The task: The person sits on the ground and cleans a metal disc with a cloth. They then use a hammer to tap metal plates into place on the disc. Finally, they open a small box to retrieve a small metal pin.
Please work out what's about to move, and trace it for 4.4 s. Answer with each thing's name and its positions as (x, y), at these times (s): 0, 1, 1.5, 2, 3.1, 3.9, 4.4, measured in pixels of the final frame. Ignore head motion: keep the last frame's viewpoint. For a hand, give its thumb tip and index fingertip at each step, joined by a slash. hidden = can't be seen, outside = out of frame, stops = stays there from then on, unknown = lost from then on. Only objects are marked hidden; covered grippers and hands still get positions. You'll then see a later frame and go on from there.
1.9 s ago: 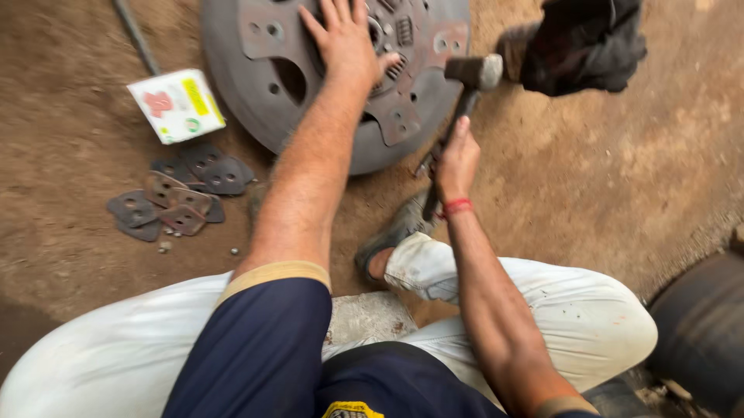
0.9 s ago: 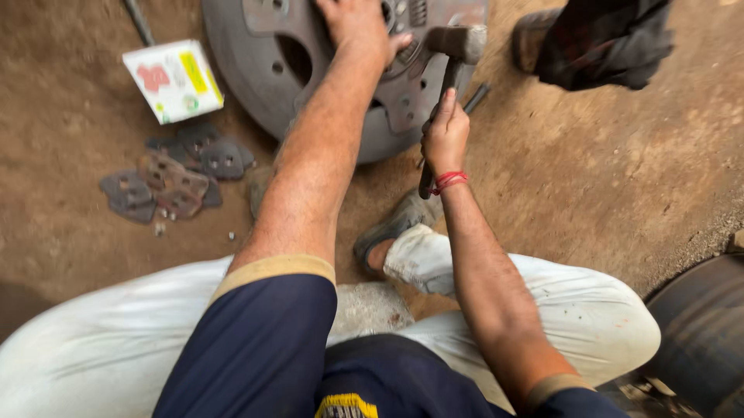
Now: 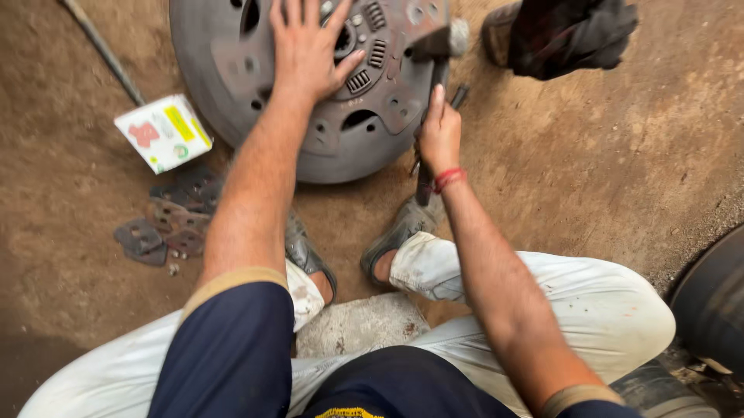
metal hammer: (439, 74) (426, 37) (439, 43) (419, 34) (409, 71) (451, 25) (458, 28)
right hand: (437, 92)/(423, 123) (432, 56)/(422, 88) (444, 55)/(431, 89) (420, 49)/(413, 79) (414, 82)/(410, 111) (459, 29)/(445, 65) (465, 30)/(447, 67)

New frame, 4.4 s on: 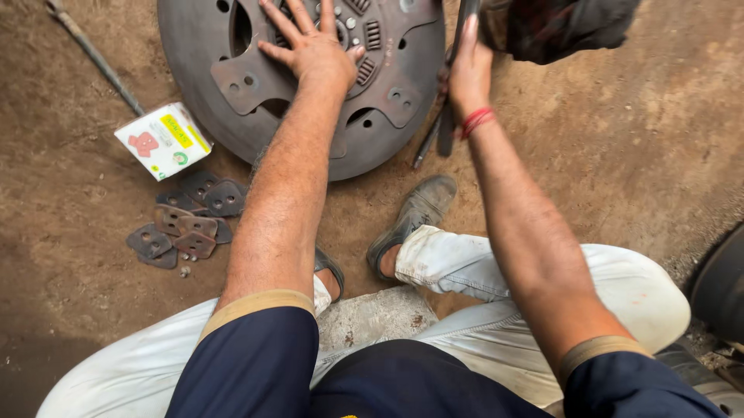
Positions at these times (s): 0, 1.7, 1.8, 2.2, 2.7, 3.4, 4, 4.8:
metal hammer: (467, 16) (424, 54) (427, 43) (427, 13) (443, 24) (442, 9) (458, 12) (438, 46)
six-armed clutch disc with springs: (328, 35) hidden (328, 26) (332, 15) (332, 24) (323, 29) (332, 12) (339, 34)
right hand: (475, 20)/(456, 60) (430, 60)/(420, 90) (432, 66)/(421, 99) (428, 24)/(419, 61) (436, 44)/(426, 78) (442, 23)/(432, 68) (449, 26)/(439, 57) (439, 47)/(433, 78)

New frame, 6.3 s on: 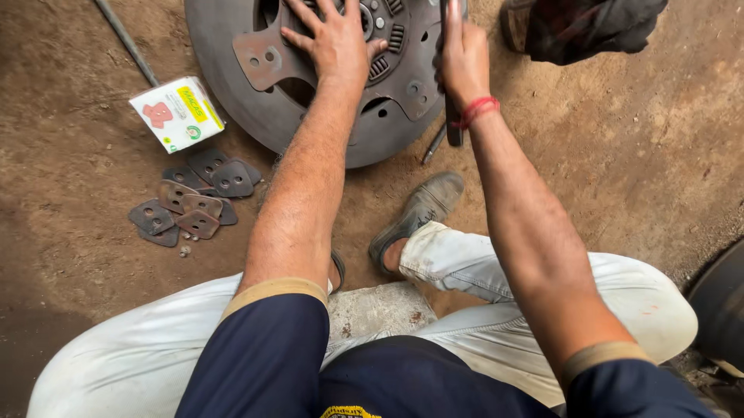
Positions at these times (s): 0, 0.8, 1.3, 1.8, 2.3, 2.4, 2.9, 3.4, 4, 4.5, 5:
metal hammer: (449, 17) (467, 12) (475, 38) (458, 68) (466, 36) (458, 41) (465, 68) (471, 58) (477, 32) (458, 72) (453, 94)
six-armed clutch disc with springs: (352, 23) (355, 17) (365, 44) (371, 37) (376, 31) (375, 45) (372, 38) (371, 36) (367, 33) (367, 36) (367, 39)
left hand: (386, 45)/outside (387, 48)/outside (387, 73)/outside unknown
right hand: (459, 16)/(447, 56) (468, 31)/(454, 56) (492, 22)/(472, 61) (464, 70)/(451, 100) (470, 43)/(453, 66) (468, 19)/(455, 48) (468, 70)/(452, 100) (469, 72)/(449, 99) (474, 43)/(455, 75) (461, 92)/(442, 118) (453, 111)/(435, 136)

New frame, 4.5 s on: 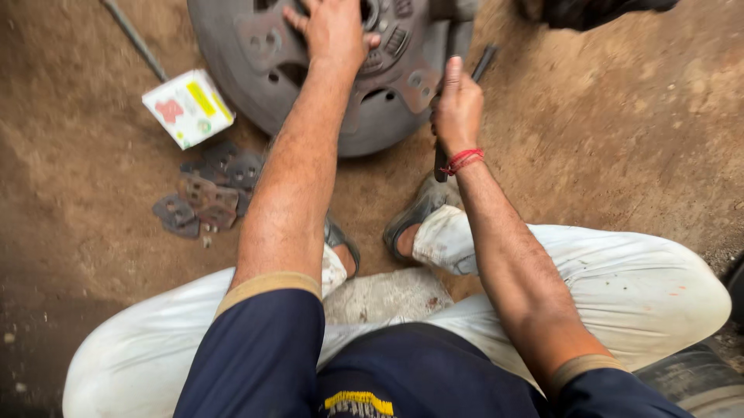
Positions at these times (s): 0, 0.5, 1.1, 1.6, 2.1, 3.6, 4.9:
metal hammer: (453, 46) (451, 72) (445, 22) (459, 60) (444, 25) outside (473, 17)
six-armed clutch disc with springs: (358, 17) (360, 19) (361, 17) (363, 16) (351, 27) (372, 9) (371, 13)
right hand: (456, 68)/(440, 97) (449, 89)/(435, 116) (453, 27)/(442, 63) (454, 74)/(439, 98) (451, 26)/(438, 57) outside (474, 15)/(463, 58)

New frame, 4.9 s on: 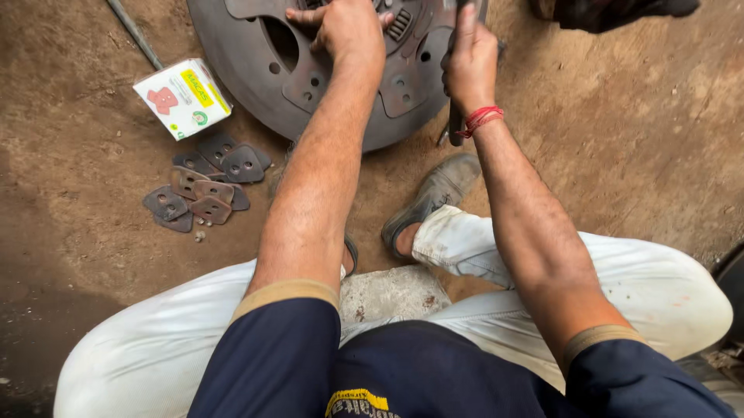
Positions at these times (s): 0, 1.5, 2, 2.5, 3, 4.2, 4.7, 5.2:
metal hammer: (462, 14) (445, 128) (486, 129) (406, 174) (573, 94) (524, 101) stops
six-armed clutch disc with springs: (358, 12) outside outside stops
left hand: (381, 33)/outside (321, 157)/(299, 128) (364, 321)/(340, 287) (361, 290)/(344, 263) (366, 295)/(353, 265) outside outside outside
right hand: (462, 12)/(452, 54) (448, 147)/(435, 170) (465, 147)/(463, 153) (414, 198)/(413, 191) (552, 118)/(556, 112) (416, 211)/(413, 205) (405, 203)/(399, 196) (416, 213)/(410, 203)

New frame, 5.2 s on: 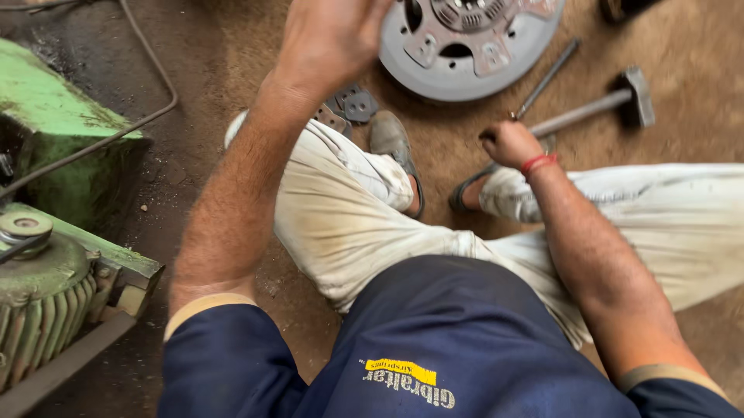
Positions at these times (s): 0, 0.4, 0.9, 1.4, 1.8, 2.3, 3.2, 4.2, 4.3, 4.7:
small white and yellow box: (330, 25) (330, 25) (330, 25) (329, 27) (444, 14) (481, 129) (459, 107) (453, 62) (453, 60) (461, 72)
left hand: outside (388, 32)/(380, 18) (388, 45)/(387, 17) (350, 15)/outside outside (443, 164)/(527, 70) (441, 131)/(465, 67) (426, 6)/(470, 39) (423, 0)/(471, 36) (464, 62)/(468, 38)
right hand: (483, 141)/(480, 138) (445, 117)/(442, 108) (327, 48)/outside (334, 40)/outside outside/(446, 0) (517, 93)/(467, 109) (502, 87)/(456, 112) (511, 95)/(474, 91) (510, 95)/(476, 89) (528, 89)/(478, 79)

